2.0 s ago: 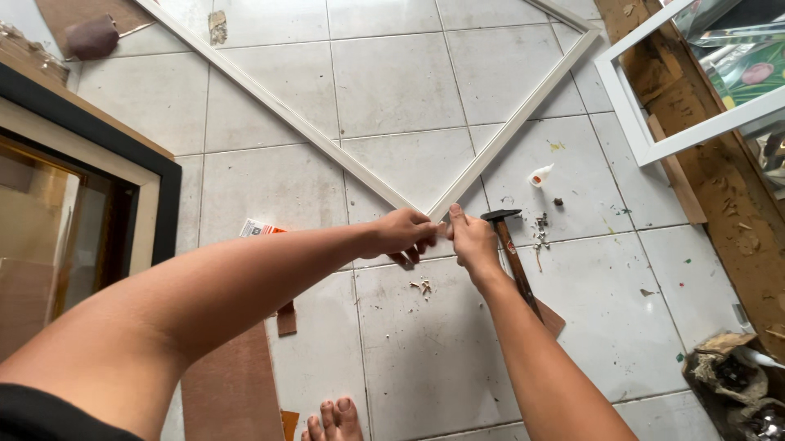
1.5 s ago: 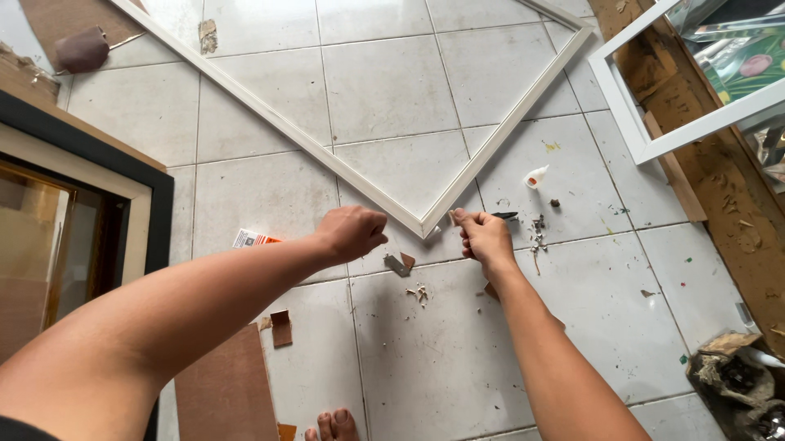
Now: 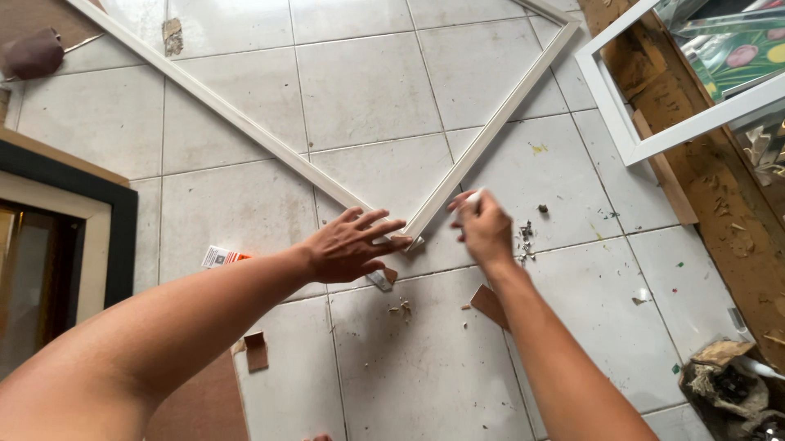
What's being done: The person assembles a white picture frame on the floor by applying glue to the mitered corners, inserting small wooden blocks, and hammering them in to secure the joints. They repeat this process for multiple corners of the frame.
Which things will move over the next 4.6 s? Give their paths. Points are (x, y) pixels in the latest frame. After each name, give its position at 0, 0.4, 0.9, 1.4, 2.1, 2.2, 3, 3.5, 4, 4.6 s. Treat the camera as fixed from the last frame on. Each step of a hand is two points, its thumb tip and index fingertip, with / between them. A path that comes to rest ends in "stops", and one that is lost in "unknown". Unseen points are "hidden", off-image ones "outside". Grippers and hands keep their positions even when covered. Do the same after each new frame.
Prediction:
small white glue bottle: (473, 200) (427, 250) (436, 243) (427, 250) (422, 248) (422, 248) (421, 247) (423, 250) (419, 250) (408, 252)
left hand: (382, 265)/(405, 244) (373, 269)/(390, 237) (399, 264)/(401, 223) (380, 279)/(390, 240) (377, 279)/(389, 239) (377, 280)/(389, 239) (378, 280)/(390, 239) (377, 280)/(390, 238) (376, 280)/(390, 237) (369, 275)/(377, 231)
right hand: (460, 200)/(458, 203) (415, 255)/(421, 254) (424, 248)/(431, 253) (414, 255)/(422, 261) (411, 253)/(420, 263) (410, 254)/(420, 264) (410, 250)/(426, 265) (411, 257)/(425, 268) (408, 254)/(423, 265) (399, 256)/(416, 268)

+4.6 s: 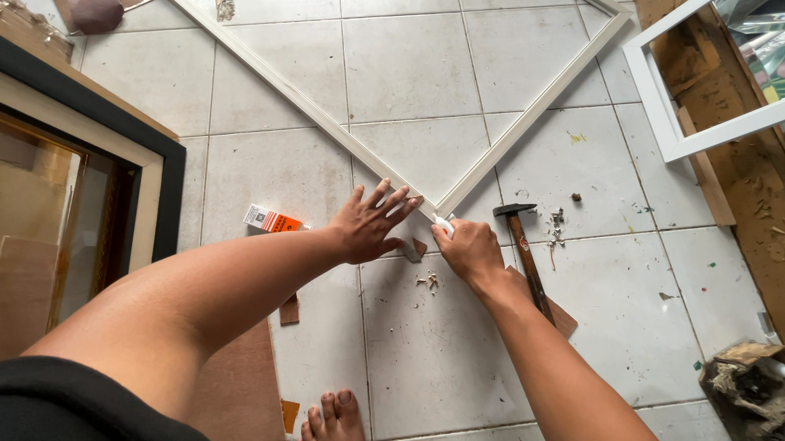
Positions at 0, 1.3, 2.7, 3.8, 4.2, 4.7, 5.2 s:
small white glue bottle: (443, 225) (507, 189) (533, 179) stops
left hand: (403, 244)/(413, 203) (408, 206)/(410, 205) (434, 203)/(438, 195) (411, 179)/(410, 183) (409, 185)/(408, 190) (414, 228)/(425, 210) (408, 237)/(424, 214)
right hand: (433, 229)/(448, 243) (502, 194)/(506, 203) (434, 217)/(443, 200) (435, 218)/(448, 193) (436, 220)/(450, 194) (438, 223)/(448, 205) (436, 220)/(445, 210)

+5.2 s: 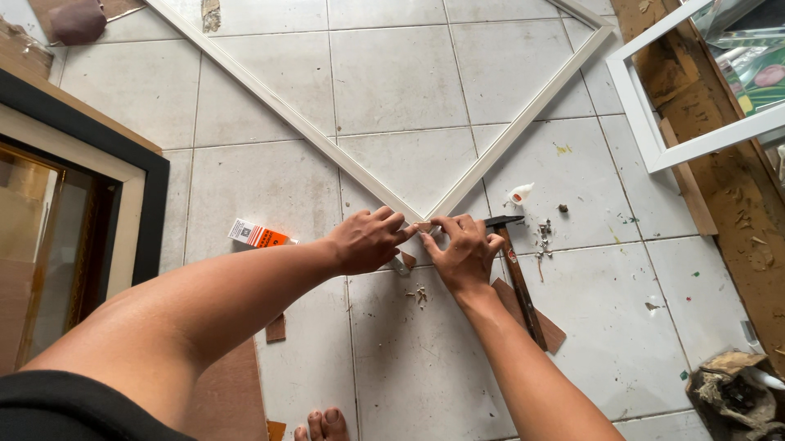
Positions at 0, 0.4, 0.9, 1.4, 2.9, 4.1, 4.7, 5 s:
small triangular wood piece: (408, 261) (408, 261) (408, 261) (408, 261) (408, 261) (407, 257) (371, 231) (370, 233)
gray cutter blade: (399, 267) (399, 267) (399, 267) (399, 267) (399, 267) (399, 267) (389, 255) (397, 238)
left hand: (396, 252)/(411, 229) (399, 253)/(414, 230) (400, 252)/(419, 225) (395, 242)/(414, 231) (385, 237)/(413, 222) (403, 259)/(403, 256) (378, 248)/(367, 234) (380, 245)/(383, 244)
right hand: (424, 235)/(433, 224) (424, 234)/(434, 226) (431, 236)/(431, 227) (428, 229)/(430, 231) (438, 240)/(433, 216) (428, 260)/(422, 257) (389, 256)/(395, 253) (395, 236)/(400, 245)

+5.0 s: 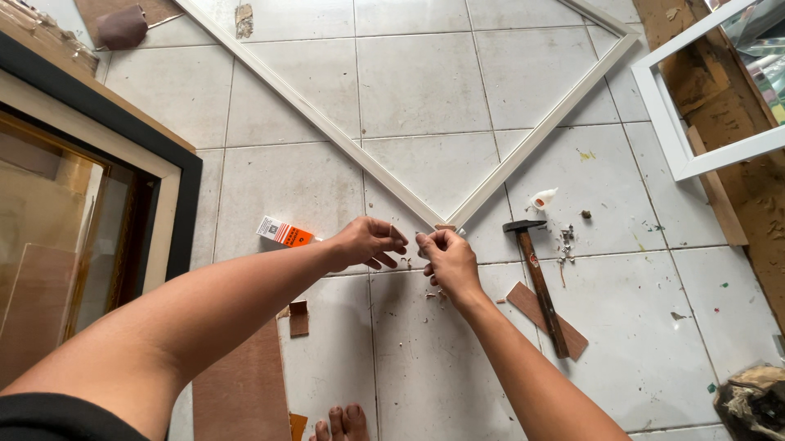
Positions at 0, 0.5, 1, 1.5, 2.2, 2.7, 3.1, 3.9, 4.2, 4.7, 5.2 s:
gray cutter blade: (423, 238) (415, 238) (409, 244) stops
left hand: (403, 245)/(406, 244) (395, 245)/(403, 250) (395, 250)/(384, 251) (400, 249)/(396, 253) (393, 244)/(384, 247) (395, 243)/(385, 247) (395, 244)/(385, 247) (398, 244)/(389, 248) (395, 242)/(386, 244) (396, 241)/(386, 244) (397, 245)/(392, 249)
right hand: (418, 237)/(422, 246) (420, 245)/(418, 238) (419, 250)/(415, 244) (420, 253)/(416, 248) (420, 250)/(416, 247) (417, 253)/(414, 254) (415, 254)/(415, 258) (408, 245)/(409, 250) (417, 255)/(417, 260) stops

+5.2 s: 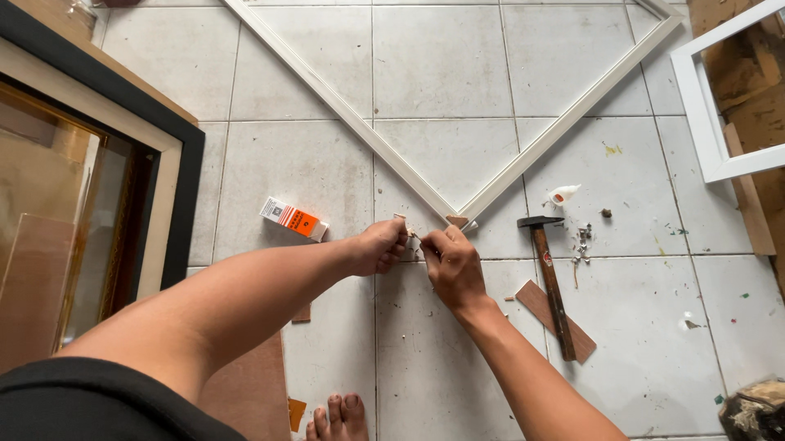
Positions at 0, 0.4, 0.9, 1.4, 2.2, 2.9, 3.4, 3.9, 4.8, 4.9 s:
small triangular wood piece: (405, 228) (407, 228) (409, 227) (420, 243) (415, 238) stops
gray cutter blade: (416, 236) (412, 230) (413, 230) (418, 220) (419, 232) (419, 236) (420, 245) stops
left hand: (406, 234)/(400, 238) (405, 231)/(395, 232) (406, 231)/(398, 236) (416, 231)/(425, 249) (411, 236)/(414, 239) (407, 234)/(414, 241) (404, 233)/(413, 243) (403, 233)/(412, 246) stops
right hand: (425, 245)/(425, 250) (419, 236)/(419, 241) (424, 235)/(421, 240) (420, 225)/(422, 221) (426, 241)/(424, 234) (428, 244)/(424, 236) (426, 250)/(424, 249) stops

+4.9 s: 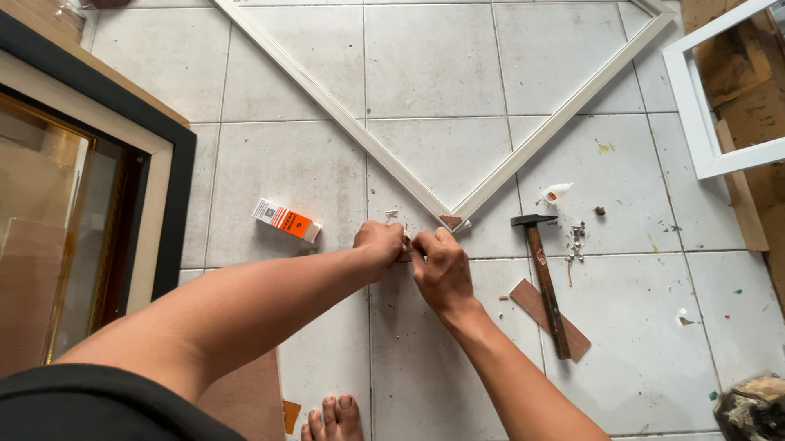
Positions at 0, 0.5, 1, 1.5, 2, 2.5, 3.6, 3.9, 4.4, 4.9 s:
large white picture frame: (556, 121) (556, 121) (556, 121) (556, 121) (556, 121) (556, 121) (565, 113) (565, 102) (490, 132) (448, 141)
small triangular wood piece: (451, 222) (451, 222) (451, 222) (451, 222) (451, 222) (451, 222) (428, 229) (379, 224) (278, 213) hidden
small triangular wood piece: (406, 236) (405, 235) (403, 233) (405, 234) (404, 235) (405, 238) (405, 257) stops
gray cutter blade: (410, 241) (409, 236) (408, 232) (410, 233) (409, 231) (411, 233) (429, 258) stops
left hand: (396, 233)/(406, 249) (395, 229)/(405, 242) (399, 230)/(408, 243) (397, 230)/(408, 243) (396, 228)/(406, 244) (396, 229)/(405, 240) (472, 229)/(451, 189) (454, 204)/(456, 173) (322, 224)/(360, 170) (275, 171)/(311, 147)
right hand: (415, 250)/(417, 254) (412, 241)/(414, 245) (411, 238)/(414, 242) (416, 242)/(416, 243) (414, 238)/(414, 240) (412, 236)/(412, 236) (493, 165)/(500, 168) (527, 110)/(535, 105) (533, 101)/(534, 100) (513, 118)/(509, 120)

